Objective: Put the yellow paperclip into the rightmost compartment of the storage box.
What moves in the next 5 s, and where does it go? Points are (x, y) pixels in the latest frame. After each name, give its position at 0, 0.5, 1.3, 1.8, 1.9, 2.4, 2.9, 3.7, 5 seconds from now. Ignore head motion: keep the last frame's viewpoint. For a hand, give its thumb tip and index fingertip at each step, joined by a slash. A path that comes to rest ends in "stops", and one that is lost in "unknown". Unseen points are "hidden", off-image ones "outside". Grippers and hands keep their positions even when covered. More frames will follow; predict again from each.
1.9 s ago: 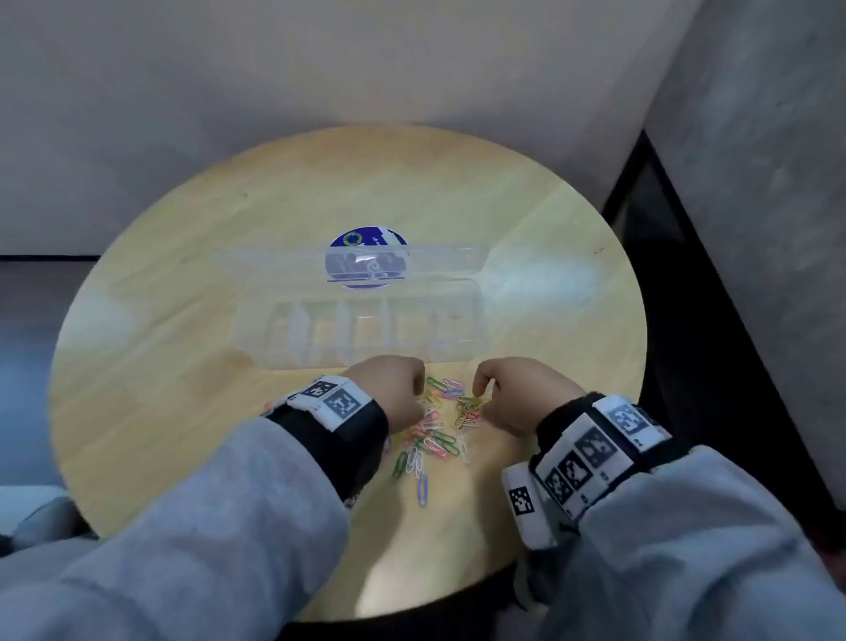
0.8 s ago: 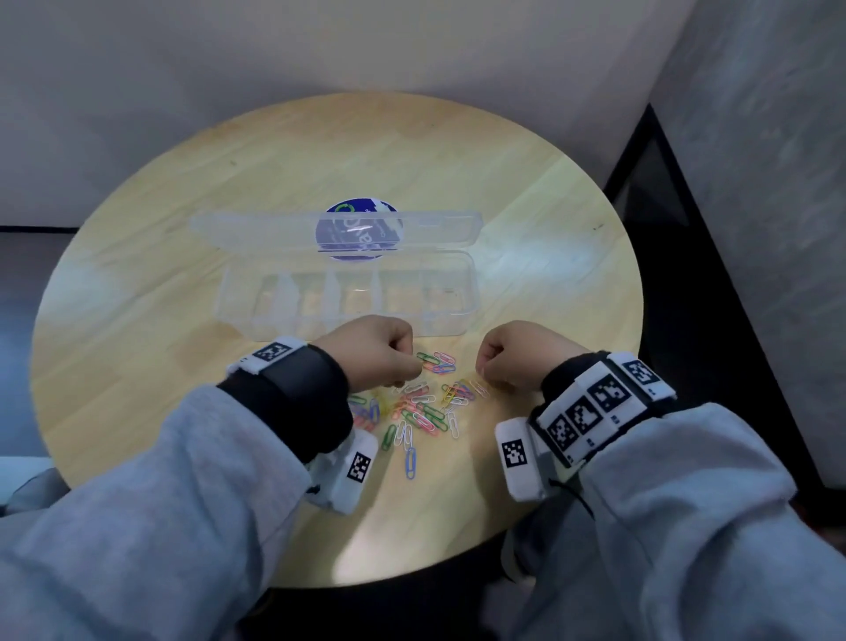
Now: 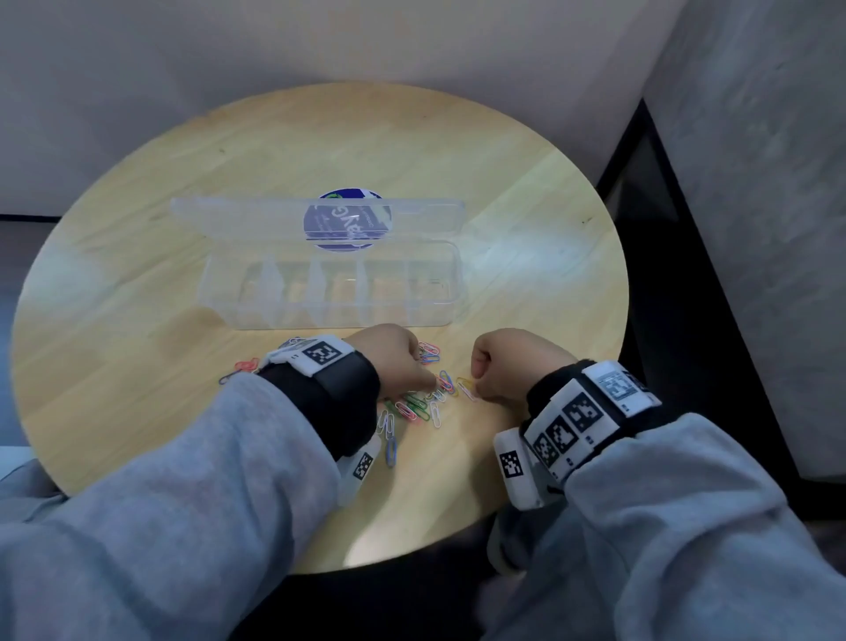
bunch of yellow paperclips: hidden hidden (356, 367) hidden hidden hidden (312, 357) hidden (366, 297)
bunch of yellow paperclips: (467, 386) hidden hidden hidden hidden hidden hidden hidden (464, 280)
left hand: (431, 380)/(411, 376) (425, 395)/(409, 387) (364, 361)/(396, 356) (380, 389)/(385, 380) (376, 392)/(385, 386) (383, 383)/(374, 377) (322, 348)/(311, 336) (362, 393)/(355, 386) (378, 275)/(400, 276)
right hand: (484, 380)/(479, 380) (483, 384)/(480, 384) (464, 377)/(467, 380) (454, 378)/(454, 374) (450, 378)/(454, 373) (458, 376)/(454, 378) (446, 374)/(434, 374) (396, 354)/(376, 349) (459, 264)/(438, 254)

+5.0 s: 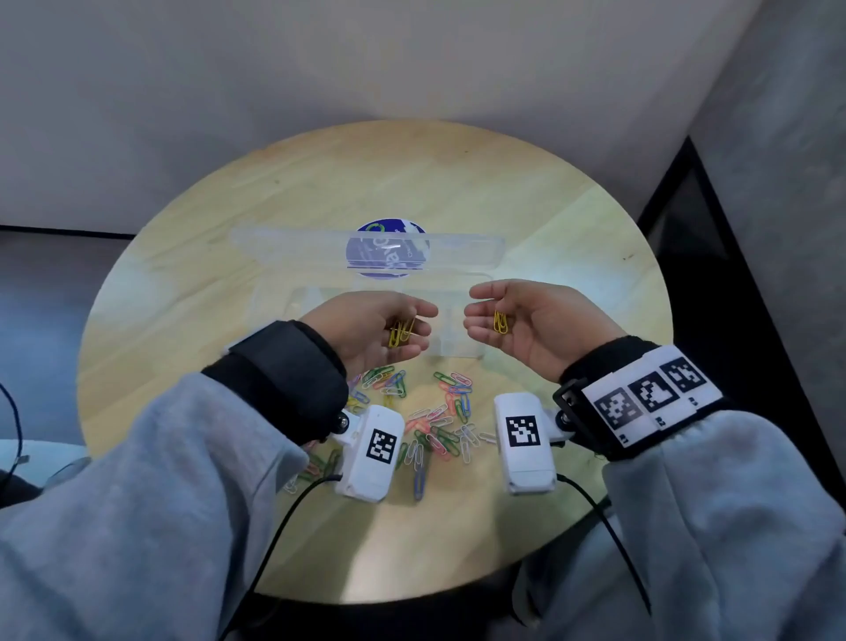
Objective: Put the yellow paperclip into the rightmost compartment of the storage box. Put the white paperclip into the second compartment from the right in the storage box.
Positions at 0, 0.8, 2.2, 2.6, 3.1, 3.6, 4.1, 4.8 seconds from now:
bunch of yellow paperclips: (400, 333) (462, 328) stops
bunch of yellow paperclips: (500, 322) (465, 326) hidden hidden hidden hidden hidden hidden
bunch of white paperclips: hidden hidden hidden hidden hidden (418, 425) (400, 405) hidden
bunch of white paperclips: hidden hidden hidden hidden (494, 395) (518, 418) (525, 428) (513, 401)
left hand: (414, 314)/(436, 316) (444, 317)/(454, 313) (452, 426)/(445, 412) (439, 425)/(447, 415) (453, 431)/(451, 423) (437, 416)/(436, 417) (410, 393)/(437, 394) (407, 431)/(415, 426)
right hand: (495, 306)/(475, 296) (495, 320)/(478, 314) (471, 431)/(468, 425) (476, 434)/(474, 431) (498, 411)/(492, 403) (506, 403)/(497, 410) (501, 416)/(505, 417) (505, 435)/(507, 431)

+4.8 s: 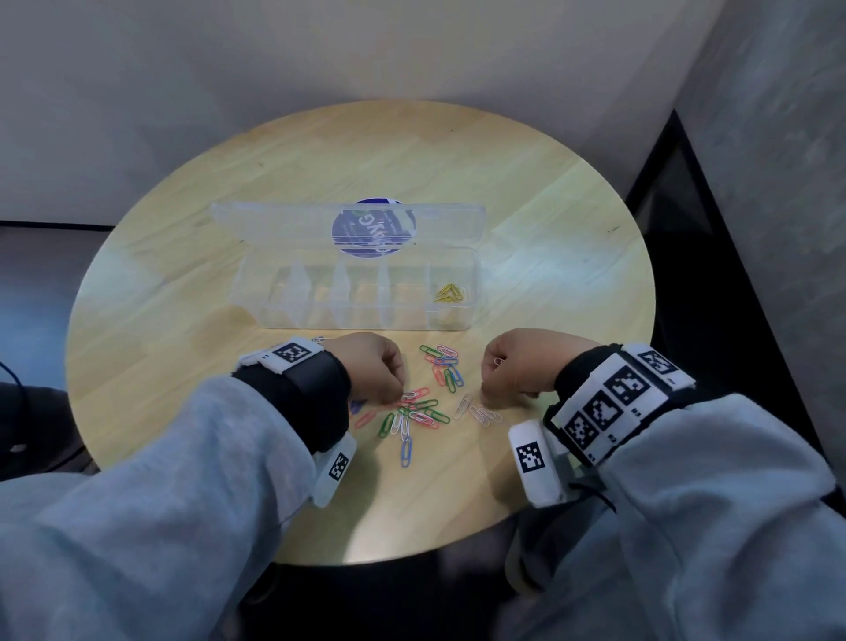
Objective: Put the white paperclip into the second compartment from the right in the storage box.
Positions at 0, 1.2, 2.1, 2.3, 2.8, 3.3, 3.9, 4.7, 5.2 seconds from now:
bunch of white paperclips: hidden (379, 368) hidden hidden hidden (363, 365) hidden hidden (415, 370)
left hand: (394, 393)/(402, 388) (390, 359)/(396, 350) (405, 424)/(390, 416) (393, 409)/(396, 409) (392, 393)/(383, 390) (380, 352)/(397, 350) (415, 402)/(422, 394) (415, 413)/(411, 411) (406, 385)/(394, 371)
right hand: (489, 394)/(490, 389) (497, 365)/(480, 362) (476, 416)/(495, 404) (490, 404)/(490, 407) (484, 399)/(474, 395) (479, 355)/(465, 356) (460, 351)/(442, 345) (471, 368)/(466, 365) (474, 368)/(472, 365)

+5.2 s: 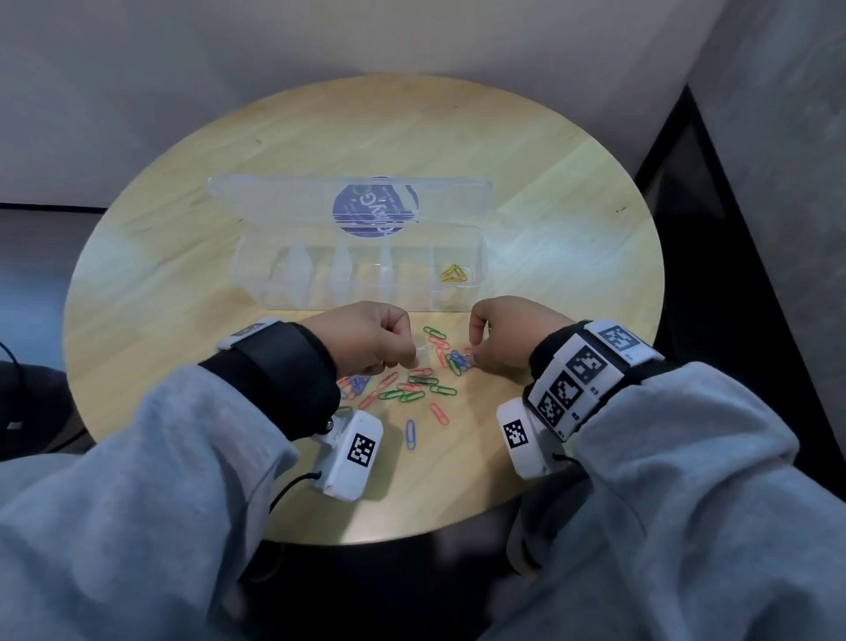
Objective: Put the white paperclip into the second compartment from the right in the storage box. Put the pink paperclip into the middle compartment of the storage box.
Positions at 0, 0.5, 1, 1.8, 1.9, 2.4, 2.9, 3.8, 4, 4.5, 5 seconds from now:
bunch of white paperclips: (418, 352) (377, 337) (346, 311) (412, 273) stops
bunch of white paperclips: hidden (487, 333) (453, 319) (401, 261) (401, 261) hidden hidden hidden hidden hidden hidden
left hand: (409, 366)/(398, 352) (387, 330)/(416, 328) (347, 297)/(379, 272) (378, 201)/(407, 212) (383, 207)/(406, 213) (407, 347)/(410, 341) (424, 364)/(431, 358) (349, 331)/(358, 318) (358, 344)/(372, 343) (389, 375)/(390, 371) (393, 358)/(383, 352)
right hand: (479, 349)/(476, 346) (482, 358)/(486, 356) (440, 317)/(420, 318) (433, 217)/(408, 222) (431, 215)/(411, 224) (464, 318)/(469, 322) (489, 348)/(471, 347) (451, 336)/(444, 343) (458, 346)/(455, 342) (435, 351)/(440, 342) (437, 352)/(444, 358)

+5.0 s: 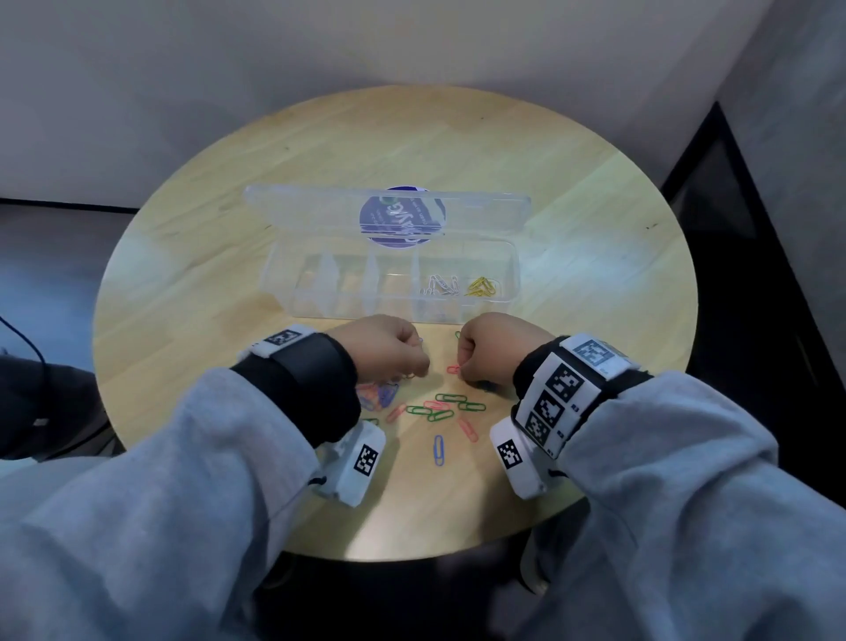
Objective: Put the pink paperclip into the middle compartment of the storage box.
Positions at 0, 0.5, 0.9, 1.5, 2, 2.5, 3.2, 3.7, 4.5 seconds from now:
bunch of pink paperclips: hidden hidden hidden hidden (377, 372) (372, 370) (365, 367) (336, 307) (397, 285)
bunch of pink paperclips: hidden hidden (472, 369) (490, 367) (513, 383) hidden hidden (442, 316) (393, 281)
left hand: (423, 371)/(415, 366) (415, 365)/(428, 359) (451, 406)/(438, 399) (433, 389)/(422, 376) (393, 365)/(400, 365) (397, 413)/(399, 402) (383, 361)/(374, 356) (346, 283)/(348, 274) (363, 252)/(374, 240)
right hand: (466, 367)/(472, 372) (466, 382)/(466, 381) (476, 374)/(463, 372) (489, 351)/(481, 359) (467, 372)/(482, 382) (463, 429)/(476, 421) (466, 386)/(473, 391) (425, 306)/(406, 296) (427, 264)/(400, 257)

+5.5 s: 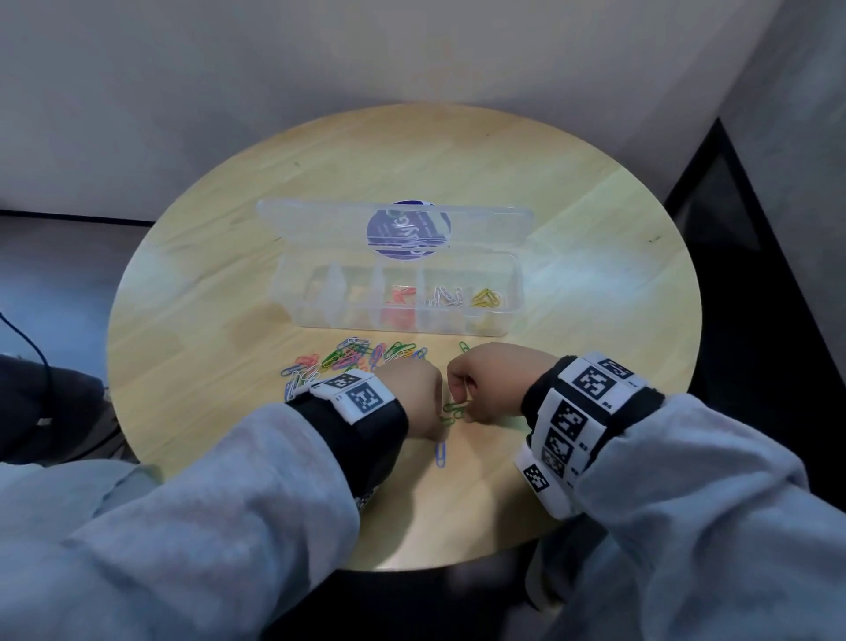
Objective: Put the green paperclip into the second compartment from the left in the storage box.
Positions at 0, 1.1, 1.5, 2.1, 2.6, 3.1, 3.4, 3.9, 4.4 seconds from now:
bunch of green paperclips: hidden (377, 351) (393, 354) hidden hidden hidden hidden (325, 366) (296, 378)
bunch of green paperclips: (457, 407) (516, 354) (497, 363) (473, 376) (473, 386) (485, 370) (519, 373) hidden hidden
left hand: (445, 428)/(432, 410) (402, 336)/(406, 342) (394, 369)/(409, 360) (411, 372)/(409, 369) (418, 360)/(424, 359) (409, 365)/(417, 367) (408, 377)/(409, 376) (347, 345)/(348, 344) (299, 362)/(319, 365)
right hand: (465, 410)/(456, 398) (517, 344)/(507, 355) (485, 384)/(508, 378) (492, 373)/(479, 369) (486, 378)/(479, 378) (497, 373)/(490, 370) (508, 365)/(497, 383) (490, 398)/(513, 396) (494, 406)/(506, 404)

